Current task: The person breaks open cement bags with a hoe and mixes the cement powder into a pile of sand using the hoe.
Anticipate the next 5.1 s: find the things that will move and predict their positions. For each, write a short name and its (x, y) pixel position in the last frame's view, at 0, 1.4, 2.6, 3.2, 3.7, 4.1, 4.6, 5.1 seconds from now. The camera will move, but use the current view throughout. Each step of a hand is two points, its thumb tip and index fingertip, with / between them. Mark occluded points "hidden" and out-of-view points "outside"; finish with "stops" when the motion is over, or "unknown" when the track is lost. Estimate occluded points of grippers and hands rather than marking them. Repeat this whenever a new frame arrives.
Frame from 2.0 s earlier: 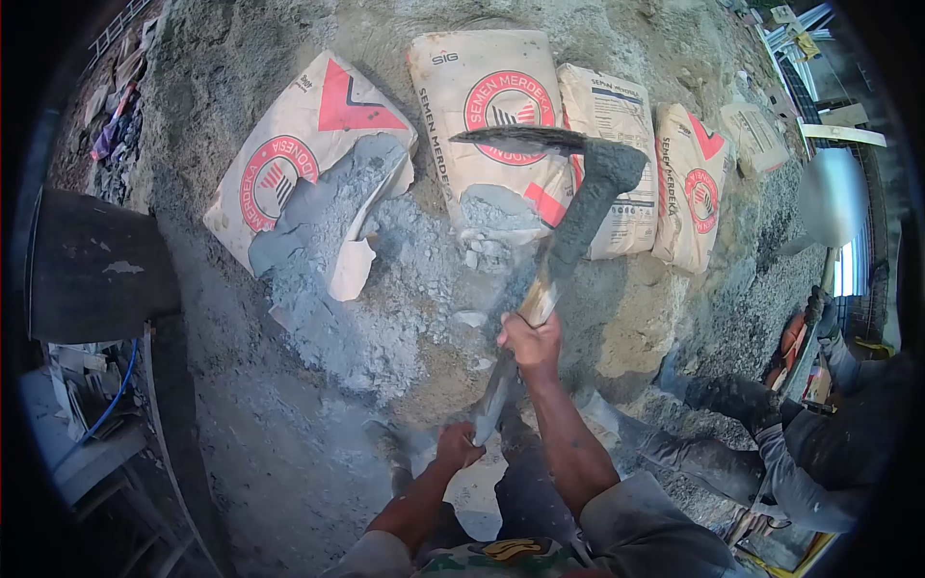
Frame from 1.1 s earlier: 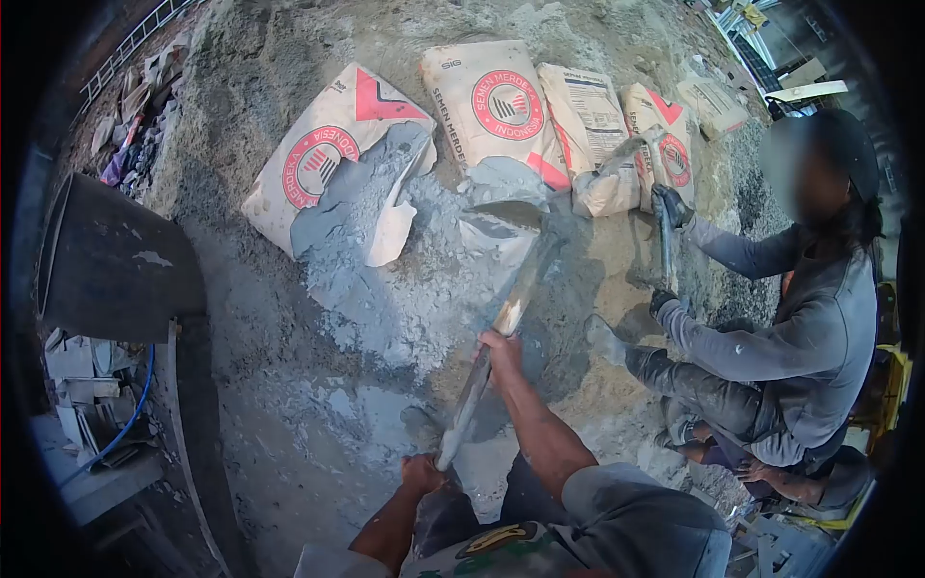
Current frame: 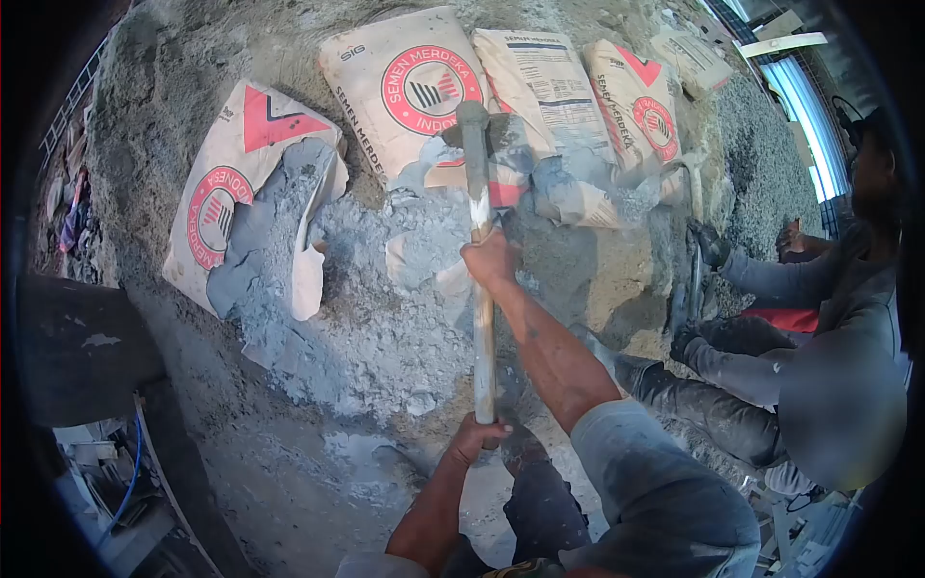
wooden-handled hoe: (480, 231) (348, 513) outside outside outside outside outside outside
left hand: (509, 426)/(502, 423) (335, 574)/(325, 567) outside outside outside outside outside outside
right hand: (473, 250)/(485, 243) (553, 541)/(559, 531) (630, 560)/(628, 559) outside outside outside (622, 576)/(620, 574) (643, 566)/(641, 562)

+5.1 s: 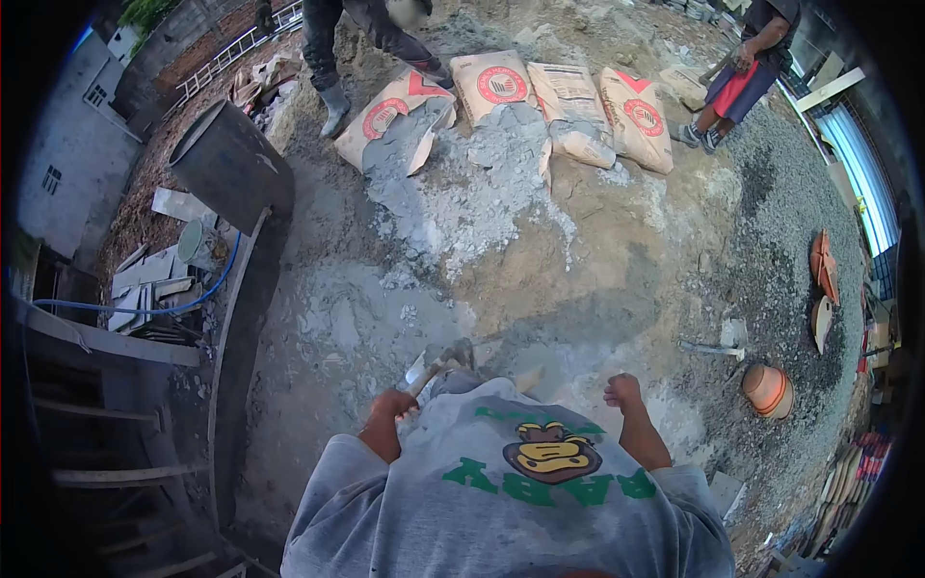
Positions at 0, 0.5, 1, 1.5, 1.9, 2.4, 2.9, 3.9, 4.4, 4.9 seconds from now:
wooden-handled hoe: (429, 373) (412, 381) (385, 387) (368, 390) (366, 387) (369, 393) (379, 395) (366, 386) (374, 392) (372, 385)
left hand: (415, 409)/(408, 412) (410, 407)/(404, 411) (392, 409)/(386, 416) (377, 409)/(372, 414) (379, 406)/(373, 412) (386, 415)/(383, 415) (392, 418)/(390, 420) (380, 403)/(380, 405) (388, 411)/(386, 414) (387, 402)/(385, 410)
right hand: (610, 382)/(609, 382) (577, 361)/(577, 363) (518, 311)/(520, 312) (515, 317)/(518, 318) (510, 310)/(509, 313) (518, 307)/(519, 310) (514, 307)/(515, 309) (523, 309)/(527, 312) (515, 312)/(518, 315) (516, 306)/(520, 309)

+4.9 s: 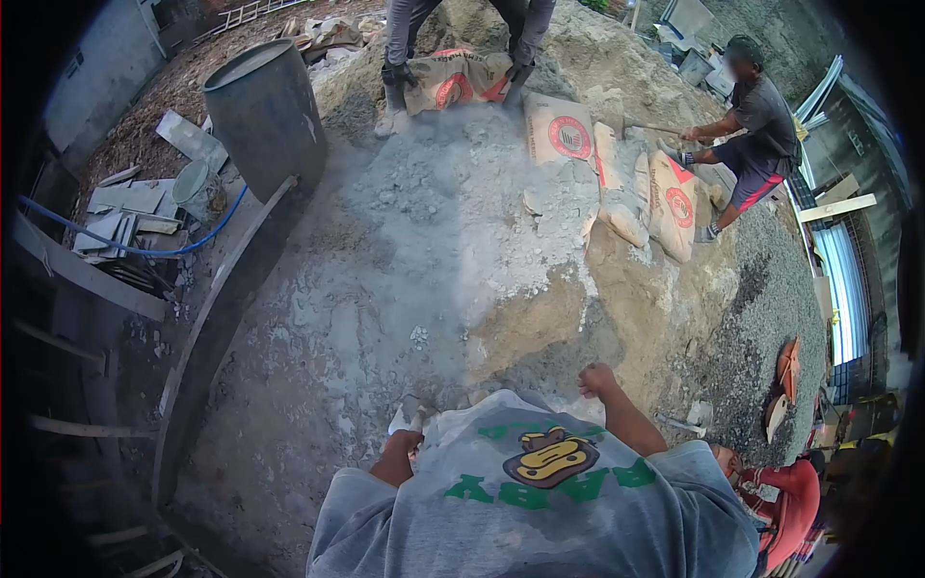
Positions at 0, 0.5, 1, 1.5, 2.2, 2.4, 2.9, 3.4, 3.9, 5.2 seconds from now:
wooden-handled hoe: (408, 419) (412, 417) (414, 423) (442, 440) (484, 478) (489, 482) (497, 476) (478, 471) (502, 484) (485, 479)
left hand: (423, 439)/(418, 447) (422, 440)/(413, 447) (418, 445)/(410, 450) (445, 464)/(437, 470) (482, 500)/(478, 506) (485, 505)/(479, 510) (492, 499)/(488, 505) (477, 488)/(473, 496) (502, 499)/(498, 507) (486, 495)/(484, 501)
right hand: (581, 374)/(581, 376) (574, 373)/(572, 374) (576, 391)/(574, 393) (606, 412)/(603, 412) (641, 452)/(638, 450) (642, 451)/(639, 449) (635, 449)/(631, 450) (635, 442)/(632, 443) (646, 446)/(642, 446) (645, 450)/(641, 450)

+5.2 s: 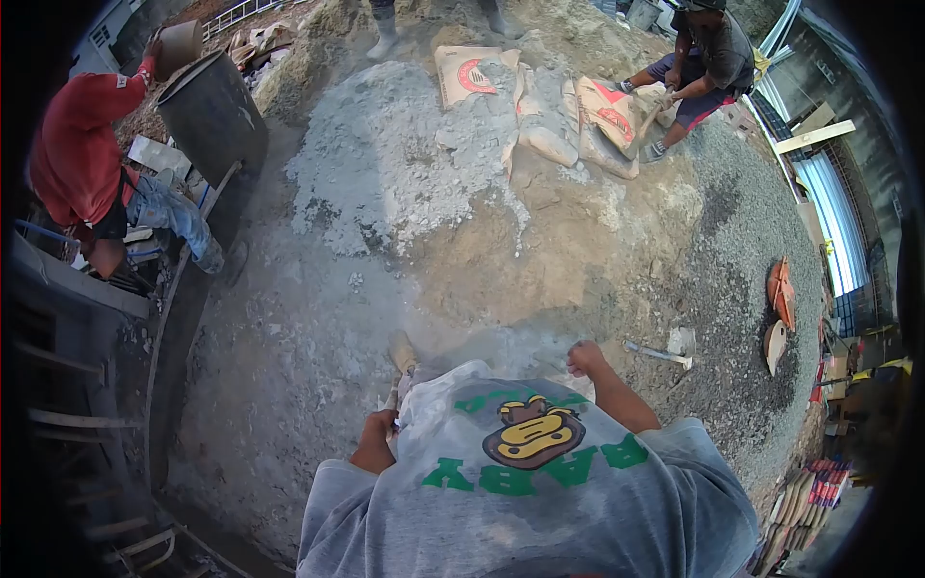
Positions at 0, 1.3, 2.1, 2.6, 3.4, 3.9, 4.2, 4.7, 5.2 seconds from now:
wooden-handled hoe: (395, 396) (278, 471) (241, 476) (214, 474) (199, 462) (191, 456) (196, 453) (188, 447) (176, 454)
left hand: (398, 415)/(397, 422) (295, 491)/(293, 498) (235, 481)/(234, 483) (204, 482)/(202, 481) (164, 473)/(162, 471) (185, 465)/(182, 466) (186, 460)/(185, 460) (186, 460)/(183, 458) (176, 469)/(176, 466)
right hand: (571, 353)/(569, 355) (454, 391)/(454, 393) (361, 521)/(367, 517) outside (44, 386)/(49, 374) (84, 420)/(87, 410) (263, 555)/(264, 558) (257, 567)/(261, 566) (257, 556)/(261, 555)

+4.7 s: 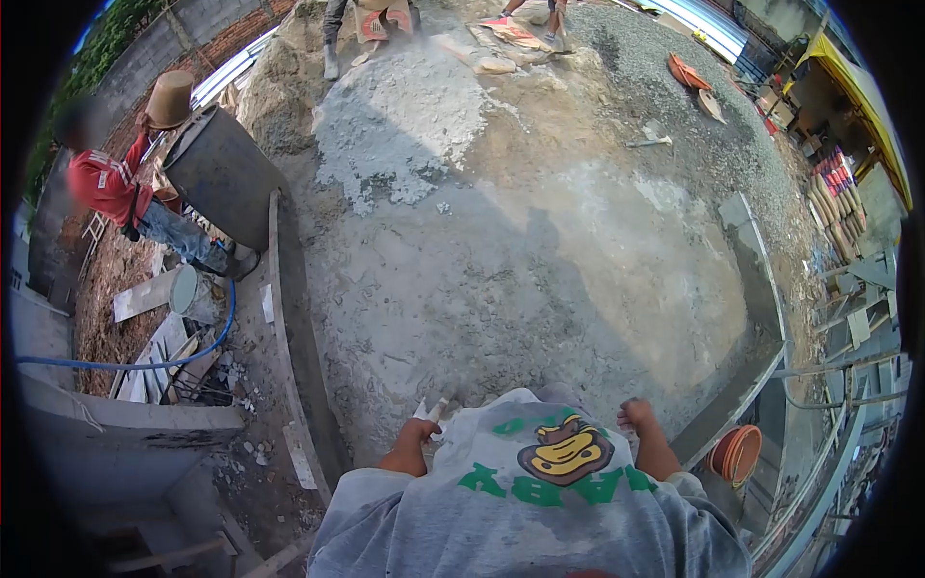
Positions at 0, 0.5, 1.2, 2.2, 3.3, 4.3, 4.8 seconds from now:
wooden-handled hoe: (432, 412) (425, 435) (437, 445) (425, 436) (431, 444) (434, 448) (436, 451)
left hand: (441, 431)/(432, 439) (438, 452)/(431, 457) (448, 462)/(445, 465) (435, 471)/(434, 457) (445, 460)/(442, 468) stops
right hand: (623, 407)/(621, 407) (614, 385)/(613, 385) (616, 374)/(614, 375) (610, 381)/(607, 383) (598, 363)/(595, 363) stops

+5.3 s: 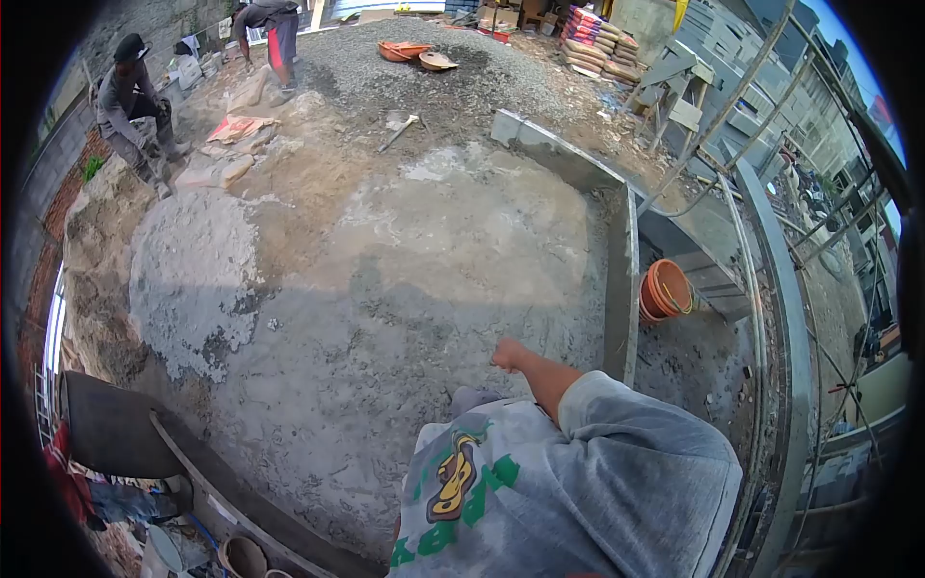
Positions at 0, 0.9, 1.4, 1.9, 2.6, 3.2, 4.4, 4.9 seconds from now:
wooden-handled hoe: (411, 498) (403, 466) (404, 492) (409, 488) hidden hidden (405, 483) (409, 485)
right hand: (500, 366)/(500, 365) (520, 364)/(523, 366) (510, 347)/(512, 350) (496, 350)/(497, 355) (515, 369)/(515, 366) (511, 357)/(511, 356) (496, 350)/(496, 355) (491, 350)/(491, 350)

